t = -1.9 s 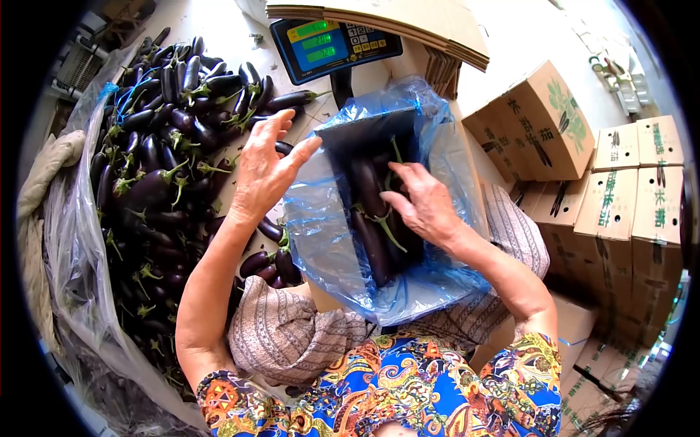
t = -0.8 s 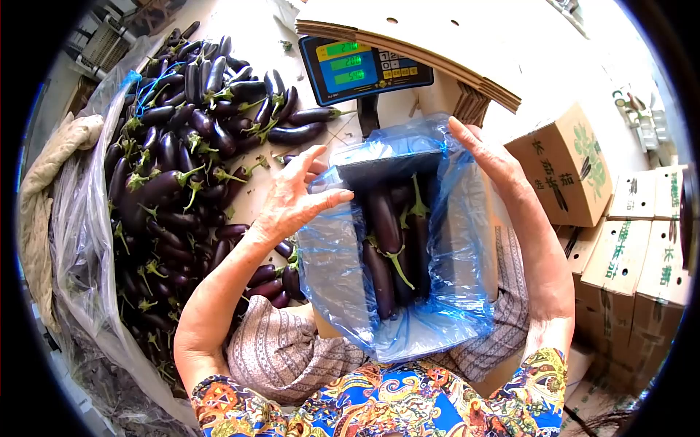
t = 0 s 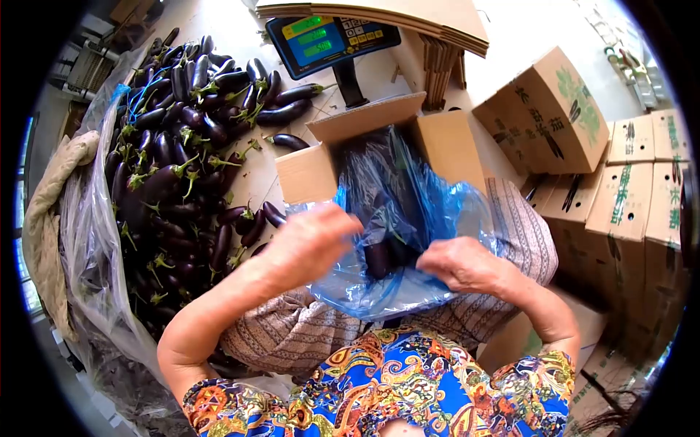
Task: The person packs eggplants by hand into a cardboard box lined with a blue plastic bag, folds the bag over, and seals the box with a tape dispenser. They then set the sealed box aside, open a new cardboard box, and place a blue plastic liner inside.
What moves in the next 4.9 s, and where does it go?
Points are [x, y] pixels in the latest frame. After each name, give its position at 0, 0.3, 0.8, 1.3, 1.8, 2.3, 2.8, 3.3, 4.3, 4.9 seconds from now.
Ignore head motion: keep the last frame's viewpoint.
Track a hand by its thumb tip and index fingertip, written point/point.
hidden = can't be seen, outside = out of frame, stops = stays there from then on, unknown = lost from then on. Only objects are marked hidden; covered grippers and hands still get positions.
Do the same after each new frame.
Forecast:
blue plastic liner bag: [396, 229] [398, 229] [417, 247] [410, 234] [391, 223] [379, 214] [387, 207] [391, 198] [383, 196] [391, 204]
left hand: [341, 247]/[348, 229] [346, 234]/[337, 227] [392, 223]/[409, 198] [400, 231]/[417, 223] [383, 205]/[391, 191] [376, 195]/[377, 181] [358, 191]/[371, 178] [422, 252]/[428, 244] [428, 290]/[433, 282] [372, 176]/[372, 154]
right hand: [436, 266]/[428, 260] [456, 211]/[455, 191] [491, 305]/[486, 235] [477, 282]/[471, 280] [395, 294]/[422, 271] [394, 270]/[403, 225] [419, 219]/[406, 222] [405, 169]/[400, 166] [383, 232]/[379, 229] [386, 245]/[388, 239]

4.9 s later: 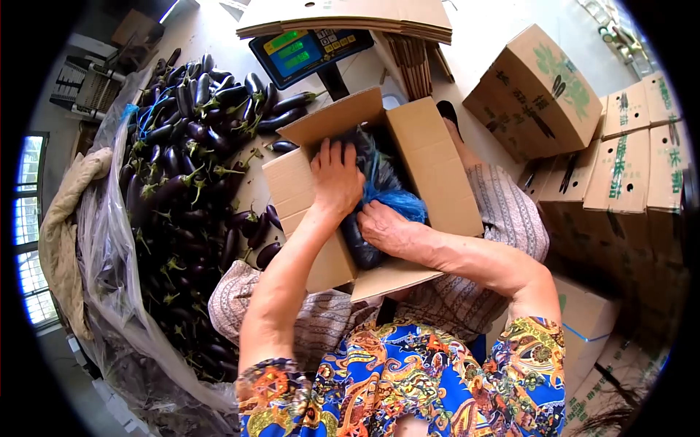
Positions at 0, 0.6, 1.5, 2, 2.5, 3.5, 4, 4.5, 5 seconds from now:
blue plastic liner bag: [377, 197] [378, 200] [363, 200] [372, 198] stops
left hand: [354, 170]/[351, 149] [380, 188]/[386, 182] [345, 203]/[359, 177] [340, 193]/[356, 171] [362, 184]/[360, 159] [338, 188]/[342, 165] [362, 192]/[363, 156] [363, 191]/[353, 148] [338, 173]/[337, 149]
right hand: [373, 235]/[376, 230] [382, 238]/[379, 233] [368, 202]/[367, 185] [375, 177]/[352, 156] [383, 164]/[383, 145] [373, 203]/[367, 183] [381, 197]/[380, 193] [390, 213]/[382, 208] [370, 196]/[377, 175]

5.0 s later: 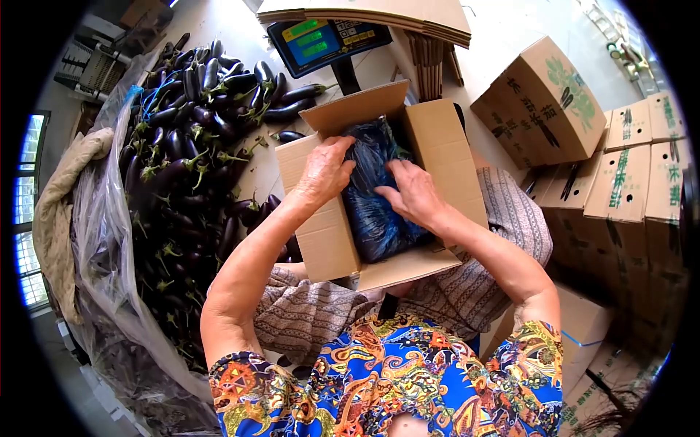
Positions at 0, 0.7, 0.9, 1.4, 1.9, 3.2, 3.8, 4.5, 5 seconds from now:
cardboard box with green print: [382, 186] [382, 186] [382, 186] [382, 186] [382, 186] [378, 197] [383, 191] [374, 192] [364, 194]
blue plastic liner bag: [381, 191] [380, 191] [380, 191] [380, 192] [382, 194] [380, 206] [363, 193] stops
left hand: [351, 164]/[351, 140] [346, 159]/[347, 135] [347, 171]/[352, 149] [347, 172]/[349, 148] [383, 188]/[383, 175] [354, 178]/[350, 153] [378, 218]/[359, 158] [375, 232]/[365, 162] [318, 140]/[317, 126]
right hand: [381, 189]/[389, 169] [366, 201]/[365, 156] [377, 200]/[370, 162] [418, 224]/[412, 206] [397, 171]/[395, 163] [384, 214]/[389, 175] [407, 242]/[410, 213] [405, 228]/[412, 185] [390, 230]/[389, 191]

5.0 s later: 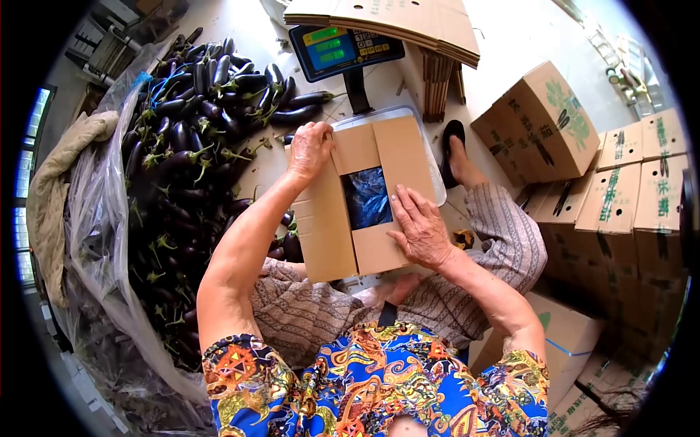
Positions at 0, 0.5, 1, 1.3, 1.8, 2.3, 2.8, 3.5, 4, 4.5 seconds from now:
cardboard box with green print: [370, 199] [371, 198] [388, 194] [386, 193] [387, 193] [384, 193] [384, 179] stops
left hand: [329, 143]/[330, 130] [257, 105]/[257, 101] [377, 178]/[352, 148] [388, 183]/[359, 141] [388, 177]/[372, 141] [385, 173]/[382, 144] [387, 143]/[386, 111] [384, 140]/[382, 108] [378, 135]/[380, 107] [382, 140]/[385, 111]
right hand: [393, 234]/[396, 197] [393, 237]/[399, 195] [399, 229]/[400, 197] [403, 223]/[400, 197] [404, 218]/[413, 186] [412, 213]/[421, 181] [402, 184]/[415, 153] [397, 188]/[398, 151] [382, 148]/[396, 102] [390, 145]/[400, 104]

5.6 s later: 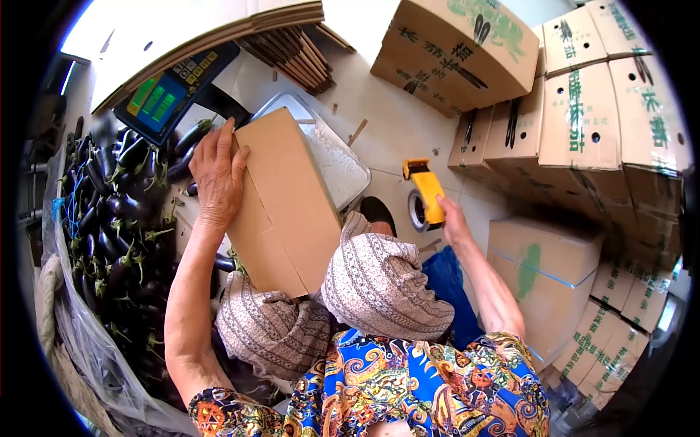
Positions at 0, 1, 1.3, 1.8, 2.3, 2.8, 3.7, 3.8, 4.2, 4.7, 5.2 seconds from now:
cardboard box with green print: [282, 205] [282, 204] [282, 204] [282, 204] [282, 204] [279, 200] [253, 211] [251, 211] [260, 213] stops
yellow tape dispenser: [424, 194] [328, 175] [294, 193] [246, 210] [252, 217] [253, 211] [257, 212] [255, 210] [255, 213] [279, 204] [359, 170]
left hand: [243, 151]/[231, 123] [222, 190]/[244, 143] [231, 191]/[242, 190] [155, 233]/[164, 236] [179, 233]/[189, 239] [235, 206]/[237, 209] [242, 155]/[210, 124] [241, 156]/[216, 125] [244, 156]/[232, 129] stops
right hand: [438, 195]/[429, 196] [328, 216]/[335, 134] [301, 222]/[295, 156] [288, 217]/[247, 174] [294, 222]/[261, 181] [293, 215]/[262, 178] [302, 212]/[268, 178] [300, 213]/[268, 177] [299, 208]/[268, 179] [331, 201]/[296, 173] [386, 173]/[367, 146]

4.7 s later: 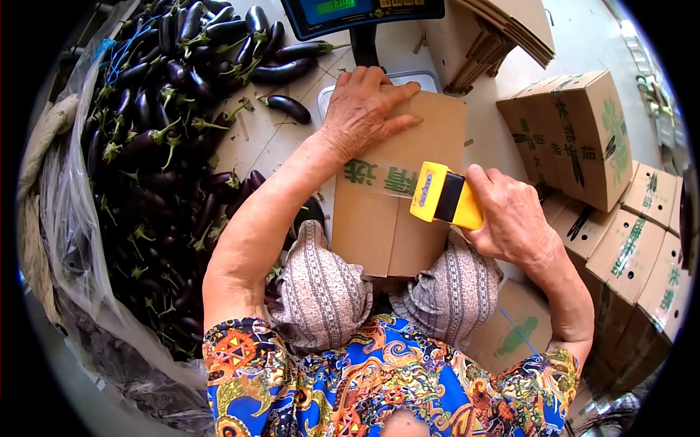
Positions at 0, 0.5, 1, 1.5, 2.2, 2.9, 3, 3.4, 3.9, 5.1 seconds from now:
cardboard box with green print: [396, 184] [399, 183] [397, 180] [411, 172] [395, 168] [401, 164] [405, 164] [414, 175] [421, 185] [392, 156]
yellow tape dispenser: [445, 197] [493, 200] [468, 192] [448, 182] [453, 184] [461, 193] [462, 196] [466, 202] [413, 167] [481, 221]
left hand: [412, 121]/[414, 87] [408, 121]/[412, 88] [346, 152]/[360, 151] [350, 125]/[370, 134] [353, 111]/[338, 95] [342, 124]/[351, 127] [349, 120]/[361, 130] [356, 117]/[375, 133] [396, 122]/[386, 96] [331, 95]/[325, 92]
right hand: [480, 220]/[474, 180] [503, 213]/[507, 185] [464, 200]/[472, 176] [478, 210]/[484, 174] [483, 205]/[481, 170] [463, 202]/[470, 181] [466, 204]/[473, 182] [486, 225]/[496, 192] [442, 206]/[459, 160] [482, 232]/[493, 216]

